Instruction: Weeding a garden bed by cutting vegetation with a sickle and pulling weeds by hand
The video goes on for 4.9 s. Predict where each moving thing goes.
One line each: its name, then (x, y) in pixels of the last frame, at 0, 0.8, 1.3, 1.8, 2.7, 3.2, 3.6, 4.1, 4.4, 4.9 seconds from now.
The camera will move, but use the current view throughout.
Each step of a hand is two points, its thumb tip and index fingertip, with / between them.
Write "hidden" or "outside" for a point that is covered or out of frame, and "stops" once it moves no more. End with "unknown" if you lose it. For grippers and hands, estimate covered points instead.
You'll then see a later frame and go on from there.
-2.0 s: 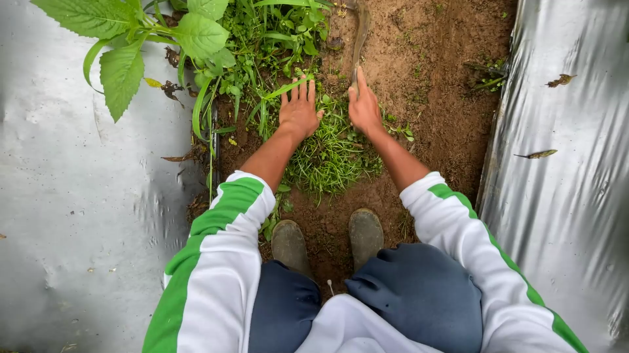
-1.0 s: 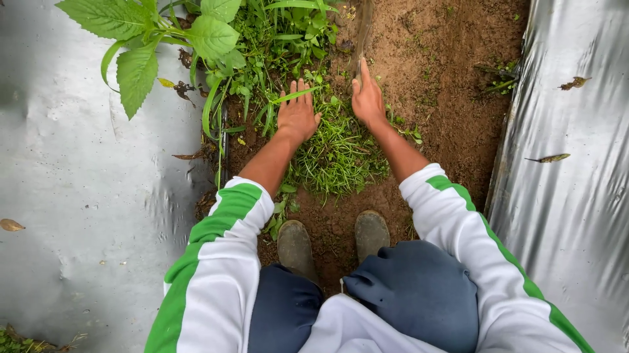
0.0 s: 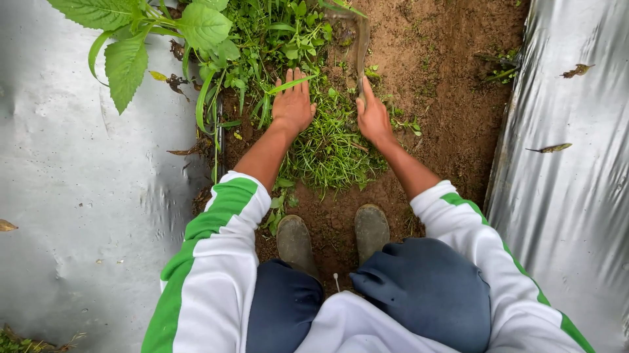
curved sickle with wooden handle: (361, 57) (370, 56) (390, 106) (430, 100) (406, 94) (413, 84) (411, 90) stops
left hand: (315, 105)/(303, 78) (314, 107)/(304, 80) (315, 71)/(334, 36) (354, 51)/(352, 47) (347, 79)/(338, 50) (349, 75)/(342, 44) (344, 88)/(339, 47) (341, 101)/(340, 56) (341, 106)/(339, 62) (341, 111)/(337, 80)
right hand: (359, 99)/(365, 76) (364, 101)/(373, 87) (392, 159)/(395, 143) (451, 149)/(466, 156) (436, 118)/(458, 121) (443, 109)/(462, 108) (444, 114)/(467, 110) (444, 117)/(453, 110) (445, 115)/(462, 114) (448, 116)/(463, 114)

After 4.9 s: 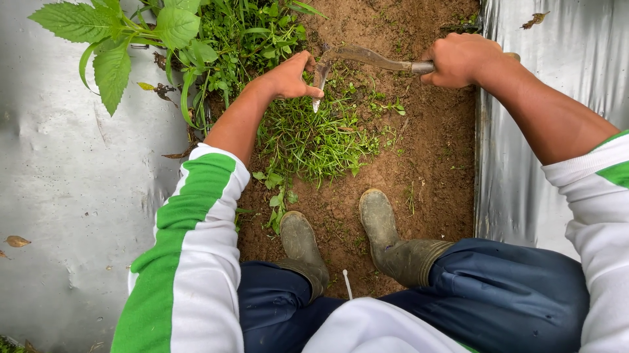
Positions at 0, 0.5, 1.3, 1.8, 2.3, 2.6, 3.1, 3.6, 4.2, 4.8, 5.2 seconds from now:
curved sickle with wooden handle: (387, 64) (389, 61) (394, 62) (394, 65) (390, 66) (391, 65) (389, 71) (387, 80) (377, 46) (324, 79) (314, 53)
left hand: (323, 95)/(315, 68) (322, 100)/(315, 74) (308, 111)/(301, 116) (304, 115)/(295, 111) (320, 93)/(323, 56) (320, 91)/(323, 54) (319, 90)/(322, 60) (322, 83)/(320, 68) (284, 90)/(279, 85) (284, 77)/(296, 51) (276, 63)/(278, 37)
right hand: (423, 81)/(438, 77) (425, 79)/(435, 75) (428, 81)/(441, 77) (427, 83)/(447, 80) (423, 86)/(428, 82) (421, 88)/(422, 82) (420, 96)/(421, 93) (418, 103)/(420, 101) (388, 86)/(390, 78) (319, 123)/(325, 101) (308, 89)/(316, 69)

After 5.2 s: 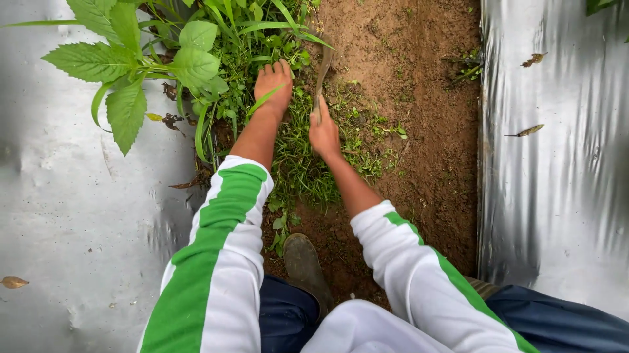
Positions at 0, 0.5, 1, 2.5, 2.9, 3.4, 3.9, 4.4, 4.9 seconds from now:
curved sickle with wooden handle: (320, 78) (309, 81) (318, 129) (299, 126) (302, 103) (303, 128) (284, 134) (275, 137) (281, 128)
broad-leaved weed plant: (143, 69) (143, 69) (143, 69) (143, 69) (143, 69) (143, 69) (144, 86) (131, 85) (121, 72)
pile of cut grass and weeds: (310, 159) (310, 159) (310, 159) (299, 176) (312, 163) stops
left hand: (280, 85)/(282, 59) (288, 87)/(286, 86) (296, 105)/(292, 90) (279, 170)/(277, 164) (260, 113)/(258, 120) (271, 96)/(261, 76) (240, 93)/(244, 70) (223, 121)/(217, 92) (210, 135)/(206, 101)
right hand: (314, 113)/(322, 94) (308, 124)/(311, 103) (318, 172)/(324, 154) (294, 157)/(299, 135) (296, 136)/(305, 117) (296, 161)/(305, 142) (278, 165)/(287, 148) (265, 171)/(275, 151) (270, 171)/(281, 148)

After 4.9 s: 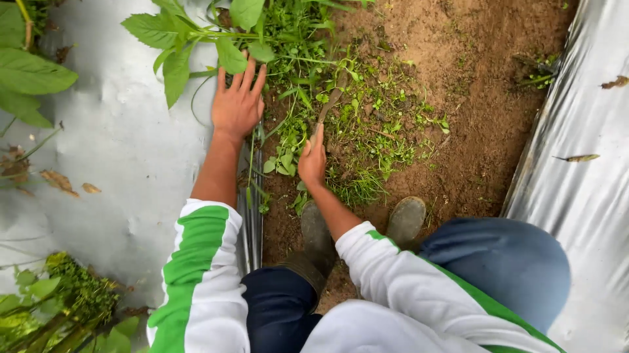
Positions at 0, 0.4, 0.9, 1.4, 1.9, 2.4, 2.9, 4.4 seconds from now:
curved sickle with wooden handle: (329, 103) (335, 77) (324, 81) (318, 82) (325, 81) (310, 96) (302, 100) (285, 130)
left hand: (263, 99)/(266, 66) (257, 120)/(256, 87) (249, 130)/(249, 102) (248, 129)/(247, 101) (250, 129)/(249, 99) stops
right hand: (310, 142)/(324, 122) (324, 103)/(338, 85) (308, 109)/(322, 93) (306, 106)/(319, 93) (311, 107)/(326, 88) (297, 128)/(313, 101) (295, 123)/(304, 107) (277, 160)/(288, 140)

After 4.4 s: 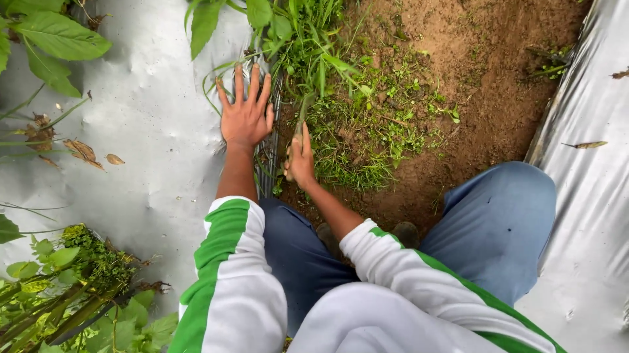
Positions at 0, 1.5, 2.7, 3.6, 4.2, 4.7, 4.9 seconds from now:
curved sickle with wooden handle: (304, 110) (299, 105) (296, 110) (381, 120) (428, 113) (403, 49) (375, 31)
broad-leaved weed plant: (234, 14) (234, 14) (234, 14) (290, 64) (277, 70) stops
pile of cut grass and weeds: (362, 127) (362, 127) (362, 127) (354, 112) (344, 122) stops
right hand: (295, 139)/(305, 121) (294, 132)/(304, 113) (293, 137)/(300, 120) (367, 152)/(368, 149) (433, 179)/(447, 142) (391, 115)/(394, 107) (361, 66)/(362, 67)

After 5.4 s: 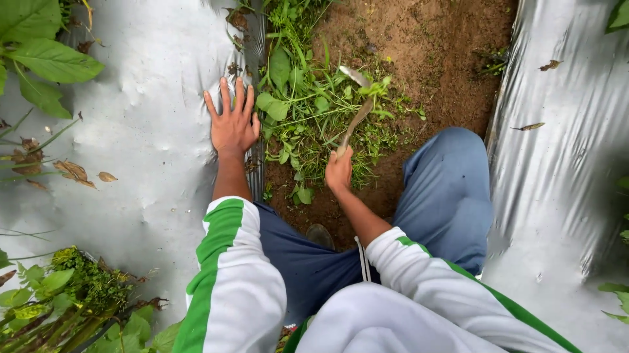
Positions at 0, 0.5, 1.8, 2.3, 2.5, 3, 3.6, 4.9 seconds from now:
curved sickle with wooden handle: (356, 121) (307, 92) (284, 87) (284, 87) (280, 77) (281, 89) (287, 72) (287, 117)
pile of cut grass and weeds: (326, 118) (345, 111) stops
right hand: (334, 152)/(343, 148) (296, 118)/(307, 108) (276, 104)/(287, 97) (279, 99)/(287, 91) (275, 92)/(284, 83) (278, 109)/(286, 100) (285, 91)/(292, 83) (286, 143)/(292, 129)

